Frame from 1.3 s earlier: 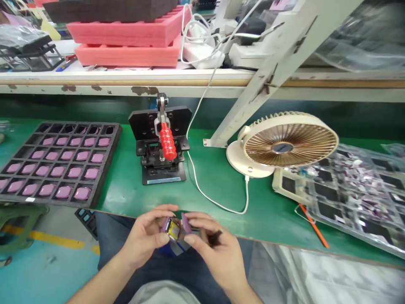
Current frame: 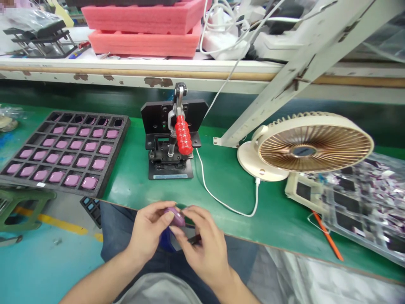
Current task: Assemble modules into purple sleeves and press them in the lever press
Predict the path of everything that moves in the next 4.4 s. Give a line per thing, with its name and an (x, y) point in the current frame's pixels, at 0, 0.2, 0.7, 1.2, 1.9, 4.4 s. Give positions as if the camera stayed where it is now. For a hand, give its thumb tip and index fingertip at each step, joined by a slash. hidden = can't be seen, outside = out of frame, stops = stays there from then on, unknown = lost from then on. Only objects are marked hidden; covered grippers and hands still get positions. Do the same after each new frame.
black tweezers: (194, 240) (186, 235) (194, 232) (194, 214) (186, 177) (32, 141)
purple sleeve: (177, 217) (175, 219) (180, 223) (167, 207) (171, 185) hidden
left hand: (173, 215)/(172, 204) (172, 220)/(169, 205) (176, 220)/(184, 211) (164, 205)/(173, 201) (171, 183)/(178, 183) unknown
right hand: (179, 225)/(181, 213) (178, 227)/(176, 223) (185, 212)/(182, 229) (183, 202)/(182, 217) (164, 158)/(160, 140) (26, 148)/(39, 146)

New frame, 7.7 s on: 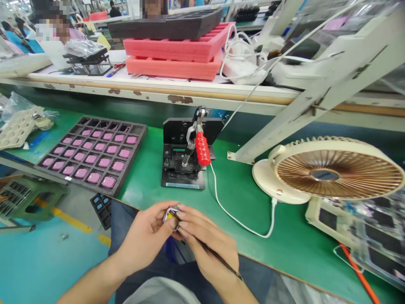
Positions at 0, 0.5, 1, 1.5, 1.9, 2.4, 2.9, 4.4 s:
black tweezers: (214, 253) (211, 262) (230, 248) (232, 146) (245, 158) outside outside hidden
module with yellow-taped battery: (171, 217) (173, 215) (181, 206) (182, 211) (174, 211) (196, 231) (198, 237) (180, 205)
thin white adhesive liner ring: hidden hidden (196, 206) (210, 178) (219, 161) (227, 145) stops
left hand: (180, 217)/(182, 205) (182, 217)/(182, 204) (185, 203)/(186, 198) (182, 206)/(186, 201) (172, 206)/(174, 196) (198, 227)/(195, 215) (198, 231)/(196, 220) (174, 205)/(174, 191)
right hand: (184, 231)/(180, 227) (186, 233)/(178, 229) (207, 225)/(209, 222) (226, 142)/(224, 140) (235, 155)/(227, 158) outside (379, 214)/(395, 220) (223, 232)/(221, 225)

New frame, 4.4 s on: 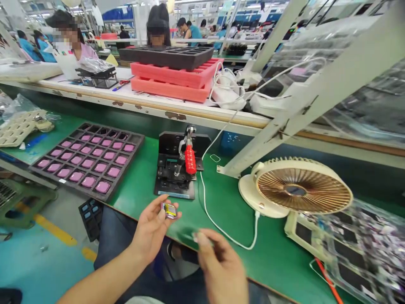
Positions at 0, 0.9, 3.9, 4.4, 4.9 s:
black tweezers: hidden (173, 227) hidden (185, 258) (179, 262)
module with yellow-taped battery: (169, 210) (151, 216) hidden (150, 226) hidden
tiny silvery component: (195, 236) (157, 224) hidden hidden hidden
left hand: (164, 210)/(165, 197) (151, 226)/(146, 212) unknown
right hand: (207, 238)/(206, 232) (161, 219)/(162, 226) unknown

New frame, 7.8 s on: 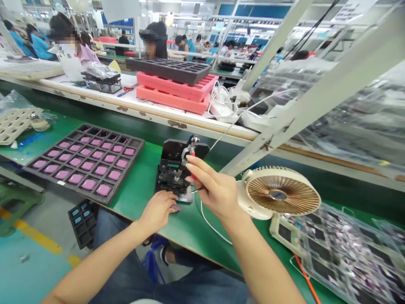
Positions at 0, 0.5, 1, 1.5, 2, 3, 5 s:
black tweezers: (184, 218) (185, 205) (185, 203) (185, 201) (186, 234) (122, 144) (206, 233)
purple sleeve: hidden (172, 183) (171, 186) (183, 191) (174, 216) hidden (137, 142)
purple sleeve: (175, 208) (164, 204) (151, 194) (173, 185) hidden hidden hidden
left hand: (177, 207)/(180, 208) (164, 203)/(170, 203) (151, 196)/(154, 187) (167, 188)/(175, 184) (179, 197)/(180, 184) (174, 195)/(179, 181) (127, 155)/(128, 154)
right hand: (192, 177)/(189, 166) (183, 192)/(178, 188) (169, 188)/(170, 182) (186, 197)/(180, 185) (173, 224)/(173, 207) (120, 147)/(122, 148) (190, 229)/(189, 224)

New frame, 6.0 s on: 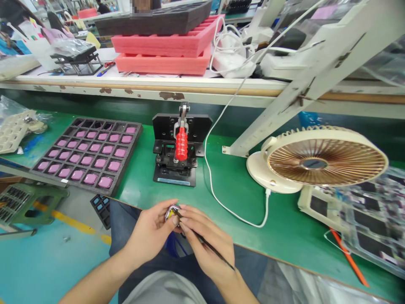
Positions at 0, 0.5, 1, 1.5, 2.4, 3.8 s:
black tweezers: (208, 245) (209, 256) (235, 240) (224, 139) outside (225, 219)
module with yellow-taped battery: (172, 215) (175, 213) (180, 206) (176, 214) (189, 223) (178, 209)
thin white adhesive liner ring: hidden hidden (203, 211) (216, 180) (233, 140) (233, 140)
left hand: (181, 216)/(181, 201) (181, 215)/(181, 201) (182, 205)/(183, 198) (181, 212)/(180, 201) (192, 223)/(190, 204) (172, 203)/(176, 194)
right hand: (185, 228)/(179, 225) (187, 231)/(180, 226) (212, 221)/(215, 218) (217, 134)/(215, 133) outside (201, 210)/(202, 210)

